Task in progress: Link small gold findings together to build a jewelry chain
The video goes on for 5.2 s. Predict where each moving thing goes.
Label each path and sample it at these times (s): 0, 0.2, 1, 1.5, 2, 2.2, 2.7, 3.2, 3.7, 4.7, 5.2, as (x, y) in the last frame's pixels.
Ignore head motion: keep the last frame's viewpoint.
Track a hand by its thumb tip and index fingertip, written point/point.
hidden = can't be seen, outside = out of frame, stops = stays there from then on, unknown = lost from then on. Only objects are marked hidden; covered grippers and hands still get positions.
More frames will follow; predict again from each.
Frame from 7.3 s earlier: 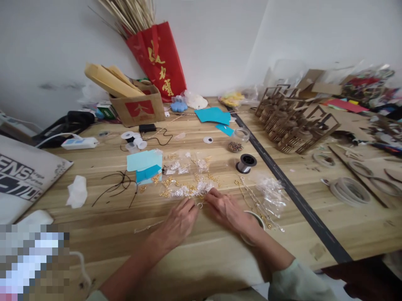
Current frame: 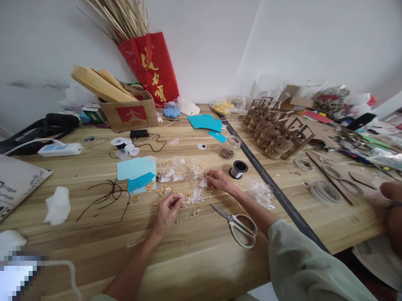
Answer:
small clear bag of beads: (202, 181) (203, 182) (196, 177) (188, 178) (180, 181) stops
thin clear beading thread: (182, 211) (183, 211) (180, 210) (184, 213) (185, 214) (186, 214) (186, 214) (189, 219) (189, 219) hidden hidden
left hand: (184, 199)/(183, 203) (184, 198)/(182, 203) (180, 197)/(179, 200) (185, 201)/(185, 204) (186, 202)/(185, 206) (186, 203)/(186, 206) (187, 203)/(187, 207) (191, 208)/(191, 213) (191, 208)/(192, 212) (188, 213)/(178, 230) (210, 243)/(202, 259)
right hand: (206, 179)/(206, 182) (207, 177)/(205, 179) (199, 171)/(199, 175) (189, 176)/(189, 178) (201, 163)/(193, 175) (206, 167)/(195, 179) (211, 182)/(209, 182) (212, 193)/(209, 195) (224, 216)/(223, 214) (208, 220)/(208, 224) (203, 226)/(204, 229)

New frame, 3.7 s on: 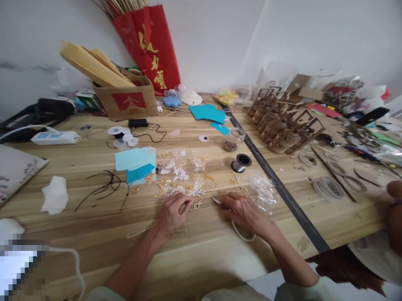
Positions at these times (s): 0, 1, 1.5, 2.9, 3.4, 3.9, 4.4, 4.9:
thin clear beading thread: (190, 212) hidden hidden hidden hidden hidden hidden (172, 198)
left hand: (191, 201)/(192, 206) (188, 206)/(178, 224) (211, 237)/(203, 252) (204, 234)/(196, 246) (204, 234)/(198, 245) (197, 225)/(189, 240) (180, 204)/(172, 221) (176, 194)/(174, 188)
right hand: (225, 210)/(224, 208) (209, 214)/(208, 217) (203, 219)/(204, 222) (181, 189)/(183, 191) (185, 186)/(183, 187) (183, 182)/(184, 181) (184, 184)/(181, 184) (182, 188)/(179, 187)

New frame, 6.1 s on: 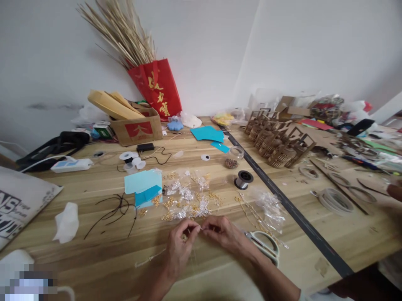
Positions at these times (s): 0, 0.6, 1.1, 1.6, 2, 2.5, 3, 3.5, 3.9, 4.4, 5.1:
left hand: (200, 227)/(199, 233) (202, 231)/(203, 236) (200, 229)/(197, 235) (201, 229)/(198, 235) (202, 230)/(200, 236) (203, 233)/(199, 236) (206, 247)/(209, 241) (218, 256)/(217, 251) (221, 257)/(216, 257) (220, 257)/(214, 259) (221, 267)/(215, 266)
right hand: (204, 232)/(203, 234) (204, 241)/(204, 246) (207, 225)/(209, 228) (205, 237)/(201, 231) (205, 233)/(204, 232) (209, 226)/(209, 228) (209, 238)/(210, 240) (215, 249)/(214, 251) (217, 251)/(220, 254) (223, 233)/(225, 238) (214, 186)/(211, 188)

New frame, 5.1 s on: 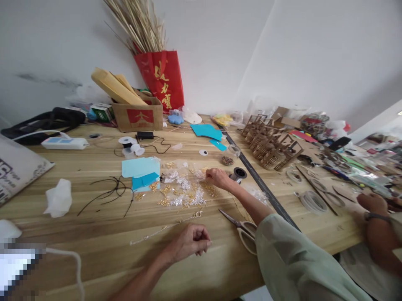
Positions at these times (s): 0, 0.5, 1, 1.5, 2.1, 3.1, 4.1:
thin clear beading thread: hidden hidden hidden hidden (209, 236) (204, 230) (200, 224)
left hand: (214, 245)/(208, 246) (215, 242)/(208, 243) (208, 227)/(204, 230) (210, 232)/(205, 235) (214, 236)/(208, 240) (207, 232)/(204, 236) (202, 222)/(199, 227)
right hand: (210, 178)/(208, 179) (227, 179)/(225, 180) (228, 220)/(227, 226) (228, 215)/(227, 221) (211, 233)/(209, 236) (206, 215)/(204, 218) (200, 222)/(204, 222)

